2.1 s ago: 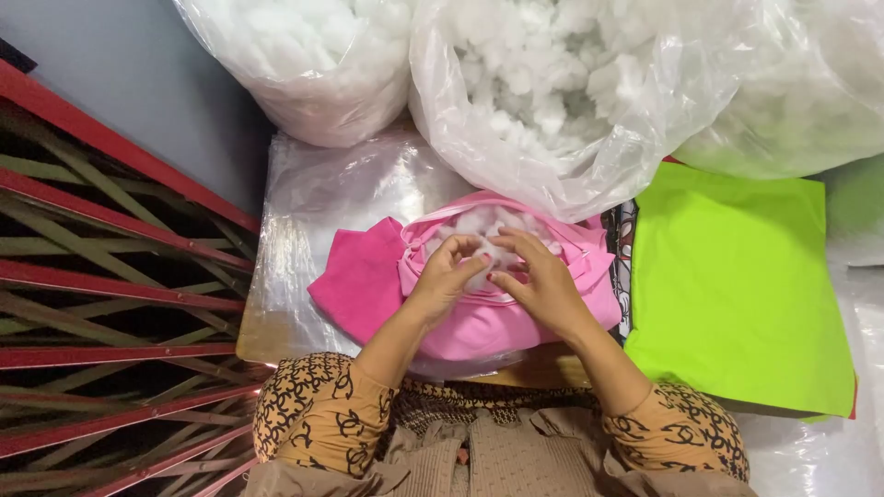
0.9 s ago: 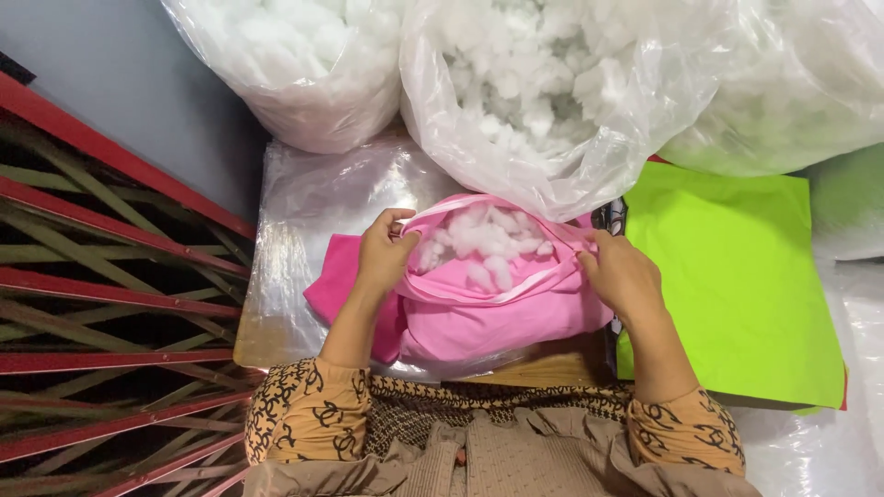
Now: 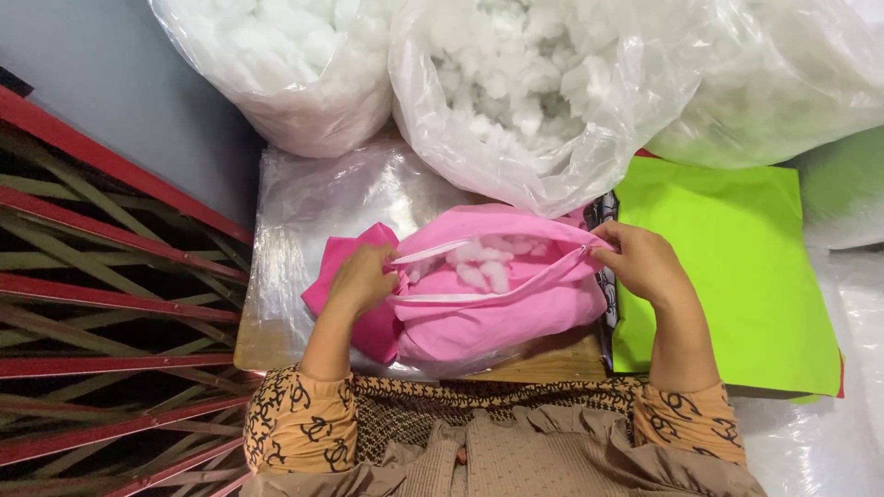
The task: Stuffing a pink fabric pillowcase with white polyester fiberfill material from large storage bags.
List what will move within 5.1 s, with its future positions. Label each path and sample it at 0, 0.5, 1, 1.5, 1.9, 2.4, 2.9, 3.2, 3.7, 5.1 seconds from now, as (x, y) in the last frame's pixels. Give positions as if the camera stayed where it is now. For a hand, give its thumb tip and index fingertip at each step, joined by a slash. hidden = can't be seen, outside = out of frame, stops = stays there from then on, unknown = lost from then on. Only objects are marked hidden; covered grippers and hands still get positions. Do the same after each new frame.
handful of white fiberfill: hidden hidden hidden hidden hidden hidden (536, 113) (525, 148) (562, 116) (477, 256)
left hand: (398, 282)/(400, 264) (415, 250)/(411, 230) (452, 275)/(441, 265) (559, 261)/(564, 248) (496, 212)/(497, 198) (489, 159)/(489, 159) (509, 104)/(528, 89) (514, 155)/(526, 137) (526, 135)/(518, 124) (465, 255)/(465, 244)
right hand: (592, 255)/(589, 244) (485, 268)/(474, 237) (523, 265)/(519, 248) (588, 252)/(586, 234) (593, 218)/(593, 189) (502, 176)/(506, 161) (568, 90)/(560, 78) (506, 160)/(518, 136) (558, 113)/(575, 98) (494, 264)/(483, 247)

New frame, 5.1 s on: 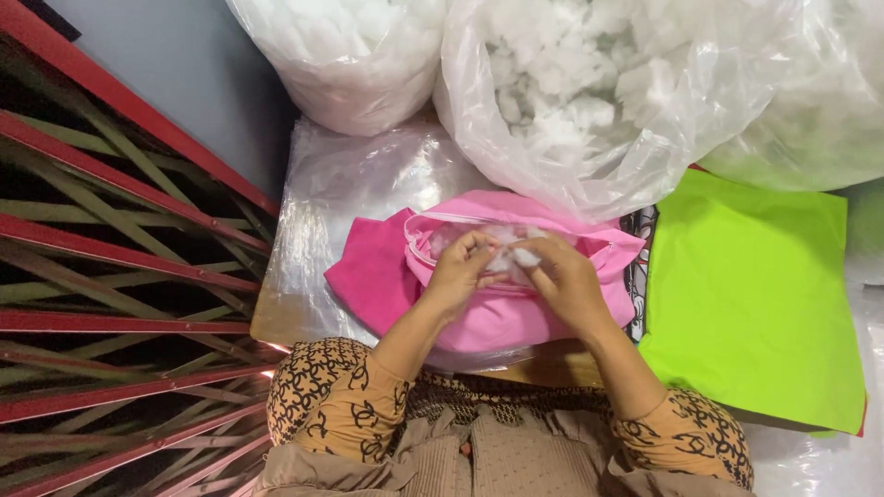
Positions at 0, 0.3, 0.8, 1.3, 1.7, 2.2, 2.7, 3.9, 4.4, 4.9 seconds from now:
light pink zippered pillowcase: (518, 272) (518, 272) (518, 271) (516, 272) (517, 270) (513, 273) (517, 278) (537, 286) (528, 282) (533, 280)
left hand: (495, 252)/(497, 240) (464, 250)/(475, 247) (499, 264)/(507, 252) (500, 277)/(493, 251) (506, 271)/(501, 235) (573, 268)/(577, 252) (602, 245)/(596, 249) (500, 260)/(497, 286) (478, 266)/(484, 285) (413, 246)/(413, 245)
right hand: (525, 265)/(516, 246) (538, 258)/(538, 222) (543, 268)/(530, 238) (509, 286)/(506, 256) (511, 275)/(513, 236) (605, 254)/(610, 230) (623, 248)/(619, 243) (669, 241)/(660, 237) (682, 240)/(674, 239) (703, 239)/(697, 239)

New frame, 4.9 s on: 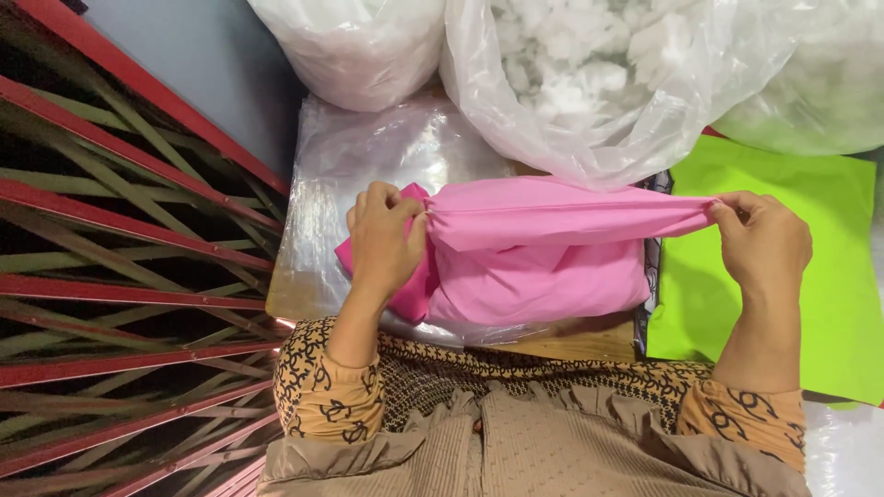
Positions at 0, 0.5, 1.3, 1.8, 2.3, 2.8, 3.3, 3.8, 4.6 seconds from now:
light pink zippered pillowcase: (541, 250) (542, 245) (532, 231) (562, 232) (513, 254) (517, 261) (511, 259) (520, 259) (519, 271)
left hand: (420, 217)/(420, 216) (523, 262)/(504, 204) (506, 253)/(497, 214) (451, 197)/(432, 150) (423, 312)/(433, 296) (499, 264)/(492, 234) (494, 220)/(479, 189) (509, 263)/(492, 233) (493, 278)/(512, 252)
right hand: (719, 204)/(713, 205) (537, 256)/(547, 204) (582, 293)/(579, 232) (707, 208)/(676, 166) (574, 346)/(553, 306) (509, 255)/(518, 225) (525, 222)/(545, 191) (525, 268)/(538, 239) (623, 255)/(621, 209)

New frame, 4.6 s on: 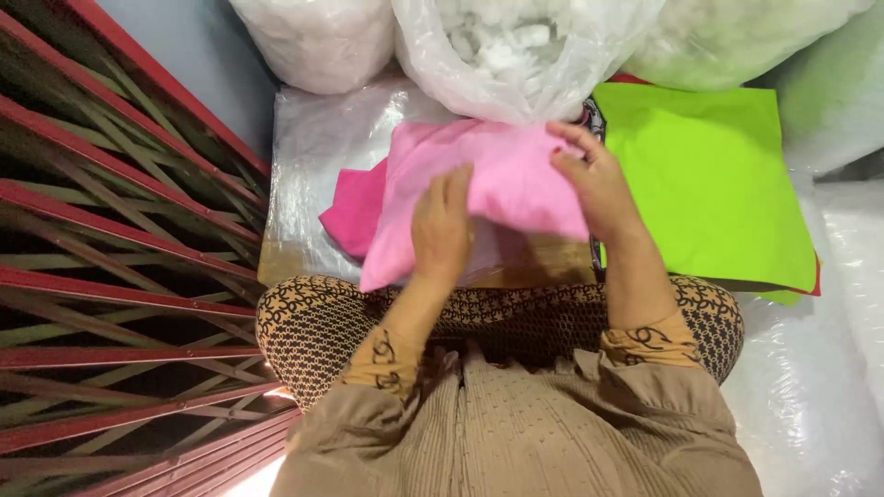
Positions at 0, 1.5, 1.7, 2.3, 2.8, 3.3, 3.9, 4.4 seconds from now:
light pink zippered pillowcase: (477, 186) (467, 206) (468, 203) (494, 183) (487, 199) (494, 185) (727, 163) (702, 188)
left hand: (456, 197)/(468, 168) (445, 205)/(430, 182) (433, 198)/(417, 178) (448, 171)/(424, 145) (417, 187)/(394, 165) (421, 177)/(420, 178) (637, 135)/(638, 85) (665, 199)/(665, 170)
right hand: (558, 156)/(553, 121) (452, 199)/(458, 171) (488, 186)/(486, 175) (551, 163)/(574, 123) (539, 181)/(565, 162) (587, 171)/(582, 173) (846, 142)/(867, 124) (676, 185)/(696, 159)

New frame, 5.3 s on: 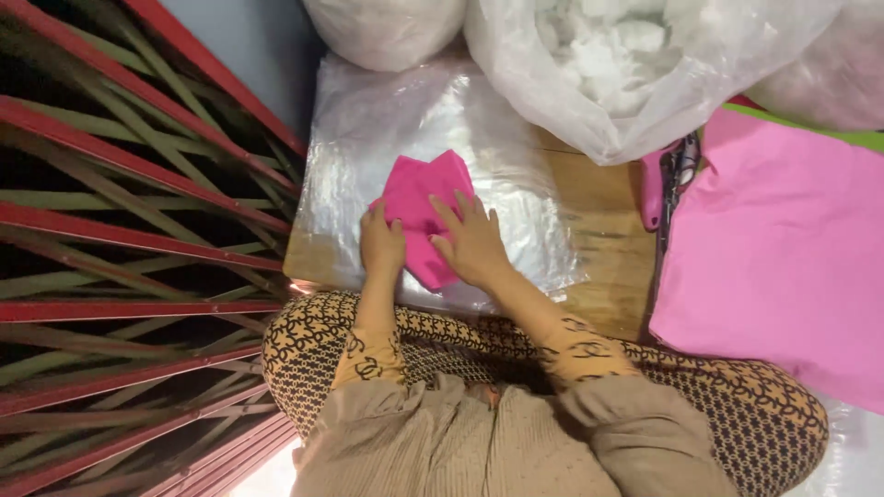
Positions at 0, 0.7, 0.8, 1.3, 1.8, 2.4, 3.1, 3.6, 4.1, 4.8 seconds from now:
magenta cloth: (423, 214) (546, 192) (544, 199) (602, 223) (600, 206) (474, 176) (598, 211) (582, 213) (540, 234) (510, 210)
clear flat plastic bag: (442, 191) (428, 191) (438, 200) (452, 207) (447, 212) (462, 212) (449, 213) (453, 197) (472, 208) (455, 200)
left hand: (398, 221)/(383, 201) (493, 247)/(473, 216) (510, 261)/(494, 236) (484, 246)/(455, 210) (473, 245)/(441, 205) (451, 235)/(410, 204) (459, 233)/(413, 206) (490, 213)/(471, 187) (429, 171)/(408, 153) (356, 186)/(351, 186)
right hand: (429, 237)/(430, 196) (547, 207)/(558, 196) (538, 212)/(555, 180) (588, 224)/(603, 215) (576, 203)/(593, 199) (452, 192)/(449, 165) (583, 224)/(590, 205) (590, 229)/(592, 213) (537, 252)/(539, 221) (539, 224)/(519, 191)

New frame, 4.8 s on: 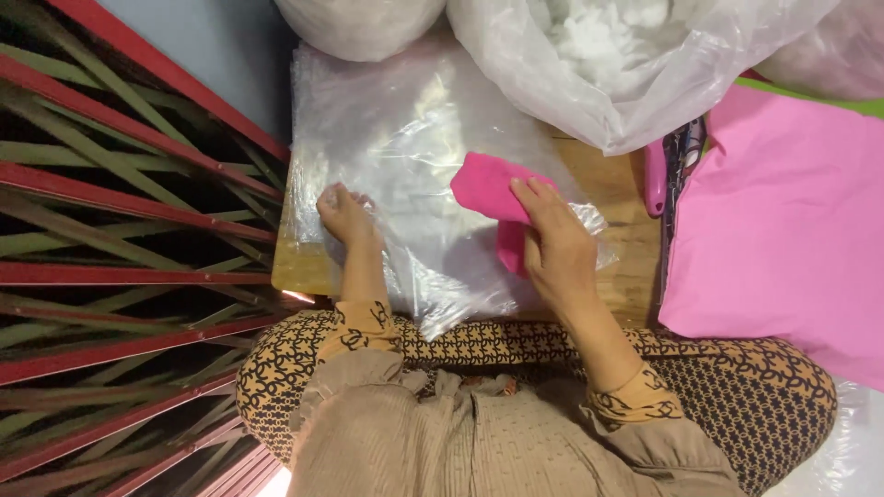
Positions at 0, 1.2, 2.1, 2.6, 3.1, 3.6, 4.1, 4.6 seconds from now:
magenta cloth: (504, 204) (473, 192) (481, 225) (494, 243) (522, 210) (584, 184) (491, 225) (485, 254)
left hand: (338, 186)/(333, 187) (432, 223)/(403, 194) (436, 218)/(404, 190) (433, 218)/(402, 194) (467, 218)/(443, 187) (526, 191)/(519, 138) (435, 191)/(412, 166) (418, 203)/(393, 181)
right hand: (537, 219)/(514, 187) (450, 218)/(446, 187) (466, 253)/(461, 220) (483, 285)/(478, 246) (507, 251)/(508, 212) (620, 202)/(611, 228) (461, 255)/(451, 225) (445, 286)/(443, 248)

